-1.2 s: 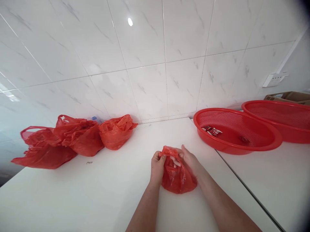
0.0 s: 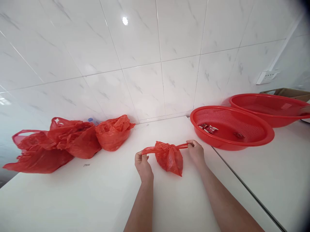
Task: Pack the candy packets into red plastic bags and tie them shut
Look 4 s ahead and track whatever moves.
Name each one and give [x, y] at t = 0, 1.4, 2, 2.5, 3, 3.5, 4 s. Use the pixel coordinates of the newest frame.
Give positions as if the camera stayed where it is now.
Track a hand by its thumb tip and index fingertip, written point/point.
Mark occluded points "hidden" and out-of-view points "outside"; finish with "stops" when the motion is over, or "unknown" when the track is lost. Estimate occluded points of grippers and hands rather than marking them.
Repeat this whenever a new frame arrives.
red plastic bag: [170, 158] [78, 179] stops
large red plastic colander: [231, 128] [231, 128] [231, 128] [231, 128] [266, 152] [226, 144] [226, 144]
red bag stuffed with plastic bags: [114, 133] [114, 133] [114, 133] [114, 133] [114, 133] [109, 134] [119, 138]
left hand: [145, 153]/[145, 152] [164, 160]/[161, 152] [164, 159]/[161, 152] [163, 159]/[160, 152] [163, 161]/[160, 151] [121, 125]/[118, 118] [120, 155]/[128, 151]
right hand: [190, 144]/[187, 142] [175, 152]/[171, 151] unknown

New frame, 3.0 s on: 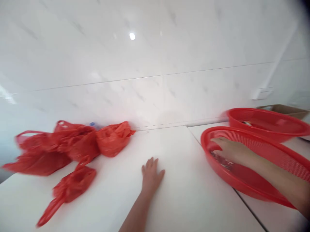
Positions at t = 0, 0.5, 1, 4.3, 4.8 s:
red bag stuffed with plastic bags: [114, 139] [108, 140] [118, 144] [112, 141] [112, 141]
left hand: [160, 170]/[157, 160] [121, 132]/[119, 124] [117, 162]/[125, 158] [146, 165]/[144, 162] [154, 194]/[160, 171]
right hand: [214, 147]/[213, 145] [169, 187]/[167, 175] [168, 179]/[166, 170] unknown

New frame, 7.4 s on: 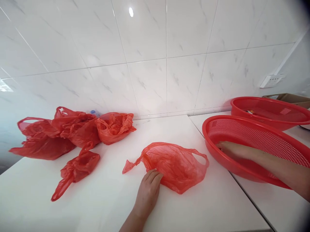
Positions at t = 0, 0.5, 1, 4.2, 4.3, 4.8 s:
red plastic bag: [173, 167] [173, 170] [175, 171] [167, 168] [168, 168] [171, 168]
bunch of candy packets: hidden [189, 160] [172, 163] hidden hidden hidden
left hand: [156, 181]/[164, 175] [156, 183]/[164, 180] [158, 182]/[165, 179] [167, 153]/[161, 153] [166, 154]/[161, 152] [165, 154]/[168, 149]

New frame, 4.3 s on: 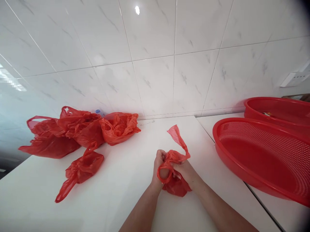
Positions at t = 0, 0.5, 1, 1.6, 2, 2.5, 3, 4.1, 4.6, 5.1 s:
red plastic bag: [175, 175] [179, 176] [177, 176] [182, 177] [183, 173] [181, 165] [180, 159] [105, 163] [104, 163] [99, 170]
left hand: [174, 159]/[167, 156] [172, 160]/[175, 155] [169, 156]/[171, 153] [179, 165]/[183, 163] [173, 164]/[181, 161] [165, 158]/[170, 155] [156, 154]/[153, 147] [107, 160]/[101, 154] [117, 163]/[112, 156] [129, 131]/[126, 122]
right hand: [171, 164]/[173, 167] [173, 159]/[172, 163] [177, 161]/[168, 157] [180, 161]/[177, 155] [181, 160]/[175, 155] [194, 149]/[194, 145] [197, 145]/[197, 144] [184, 151]/[182, 150] stops

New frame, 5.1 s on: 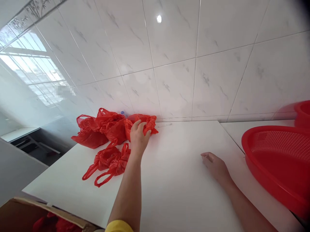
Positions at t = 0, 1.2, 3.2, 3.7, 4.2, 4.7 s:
red plastic bag: hidden [190, 158] [220, 172] [210, 180] [204, 184] [198, 175]
left hand: [148, 131]/[146, 123] [179, 146]/[178, 147] [187, 173]/[195, 169] unknown
right hand: [203, 158]/[201, 158] [202, 156]/[199, 149] unknown

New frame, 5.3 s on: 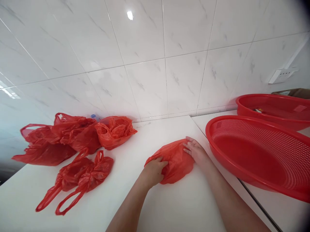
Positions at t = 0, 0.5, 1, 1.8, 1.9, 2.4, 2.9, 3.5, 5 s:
red plastic bag: [174, 161] [172, 158] [174, 155] [171, 155] [172, 155] [171, 156] [172, 154] stops
left hand: [162, 174]/[171, 166] [165, 163]/[167, 155] [156, 153]/[158, 147] [149, 150]/[144, 145] [149, 150]/[145, 145] [148, 150]/[149, 151] [149, 149]/[149, 154] [152, 149]/[150, 156] [152, 150]/[152, 153]
right hand: [188, 142]/[186, 138] [175, 168]/[171, 163] [176, 156]/[173, 151] [177, 153]/[173, 151] [178, 152]/[174, 150] [180, 151]/[176, 150] [170, 162]/[167, 154] [169, 160]/[167, 151] unknown

